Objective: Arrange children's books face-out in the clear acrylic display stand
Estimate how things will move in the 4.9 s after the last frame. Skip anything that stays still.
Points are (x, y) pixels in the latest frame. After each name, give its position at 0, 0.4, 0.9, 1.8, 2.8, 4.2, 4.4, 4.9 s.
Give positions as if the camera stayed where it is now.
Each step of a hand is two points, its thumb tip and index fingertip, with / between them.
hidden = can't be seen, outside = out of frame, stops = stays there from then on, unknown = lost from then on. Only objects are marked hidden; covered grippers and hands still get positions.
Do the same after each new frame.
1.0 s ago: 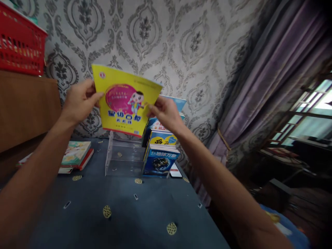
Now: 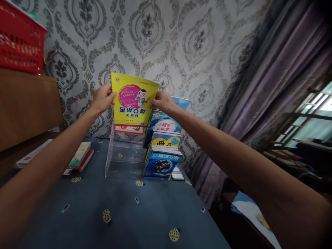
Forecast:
yellow math workbook: (132, 101) (130, 104) (131, 105) (133, 101) (133, 111) stops
right hand: (147, 100)/(147, 99) (149, 94)/(149, 86) (145, 94)/(145, 85) (148, 82)/(149, 83) (153, 97)/(151, 97) (160, 100)/(155, 99) (159, 100)/(154, 99) (155, 94)/(153, 98)

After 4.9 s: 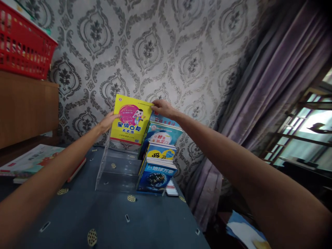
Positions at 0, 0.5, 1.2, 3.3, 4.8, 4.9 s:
left hand: (122, 116)/(123, 113) (123, 115)/(125, 112) (123, 111)/(123, 109) (120, 106)/(124, 110) (114, 103)/(118, 110) (111, 105)/(115, 112)
right hand: (152, 107)/(150, 111) (153, 108)/(150, 111) (152, 107)/(149, 107) (154, 106)/(150, 110) (159, 103)/(154, 104) (160, 106)/(154, 105)

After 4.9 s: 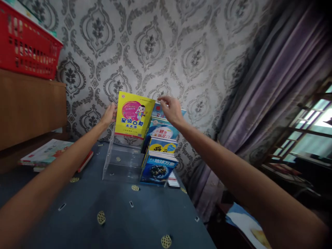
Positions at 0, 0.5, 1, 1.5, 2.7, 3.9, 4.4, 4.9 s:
white and teal Journey to the West storybook: (51, 152) (51, 152) (51, 152) (57, 157) (57, 170) (73, 219) (111, 224) (118, 225)
left hand: (114, 102)/(118, 109) (94, 184)/(97, 184) (108, 208)/(106, 211) (78, 171)/(73, 161) (71, 184)/(70, 176) (53, 211)/(46, 203) (81, 215)/(85, 210) (93, 196)/(98, 193)
right hand: (160, 102)/(155, 102) (111, 235)/(108, 216) (95, 235)/(90, 217) (96, 233)/(95, 214) (96, 232)/(94, 216) (96, 228)/(99, 209) (116, 217)/(114, 208) outside/(79, 248)

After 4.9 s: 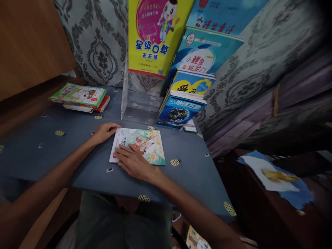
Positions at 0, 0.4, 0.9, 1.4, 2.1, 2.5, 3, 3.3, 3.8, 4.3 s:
white and teal Journey to the West storybook: (138, 146) (137, 146) (137, 147) (136, 149) (129, 156) stops
right hand: (118, 162)/(112, 155) (112, 153)/(106, 149) (130, 136)/(127, 129) (153, 143)/(149, 135) (141, 184)/(145, 166) (140, 184)/(144, 168) (137, 181)/(139, 166) (111, 164)/(111, 149) (104, 193)/(104, 170) (136, 144)/(135, 134)

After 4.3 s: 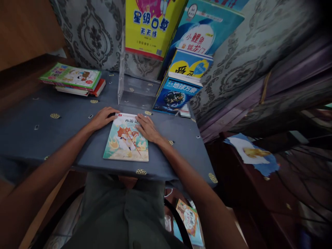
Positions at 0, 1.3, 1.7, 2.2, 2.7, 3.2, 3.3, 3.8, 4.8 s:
white and teal Journey to the West storybook: (128, 136) (128, 136) (129, 137) (153, 116) (147, 138) (144, 138) (144, 139) (143, 138) (141, 139)
left hand: (118, 116)/(120, 113) (118, 121)/(116, 110) (124, 125)/(121, 119) (144, 131)/(161, 121) (144, 155)/(154, 149) (131, 124)/(137, 123) (129, 121)/(134, 120) (127, 116)/(131, 115) (127, 119)/(131, 117)
right hand: (134, 126)/(133, 118) (138, 155)/(139, 140) (140, 154)/(141, 138) (175, 109)/(154, 109) (160, 124)/(161, 121) (160, 125)/(160, 120) (156, 127)/(155, 122) (120, 144)/(114, 141) (165, 132)/(159, 128)

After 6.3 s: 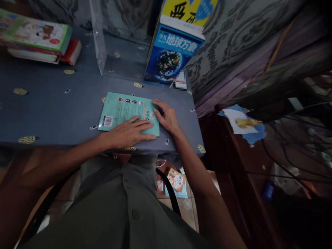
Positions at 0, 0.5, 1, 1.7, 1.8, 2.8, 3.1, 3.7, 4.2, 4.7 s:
white and teal Journey to the West storybook: (130, 114) (130, 115) (131, 115) (130, 94) (131, 91) (122, 77) (124, 77) (121, 77) (122, 85) (123, 89)
left hand: (141, 139)/(155, 140) (133, 136)/(143, 130) (130, 133)/(135, 124) (117, 98)/(121, 99) (113, 93)/(118, 96) (88, 61)/(106, 76) (88, 61)/(107, 75) (89, 60)/(109, 74) (95, 67)/(110, 71) (100, 69)/(116, 74)
right hand: (152, 110)/(149, 103) (152, 113)/(148, 108) (152, 113)/(148, 106) (157, 96)/(153, 91) (154, 94)/(153, 85) (134, 96)/(132, 89) (134, 98)/(134, 90) (133, 96)/(131, 93) (133, 100)/(130, 101) (134, 105)/(129, 111)

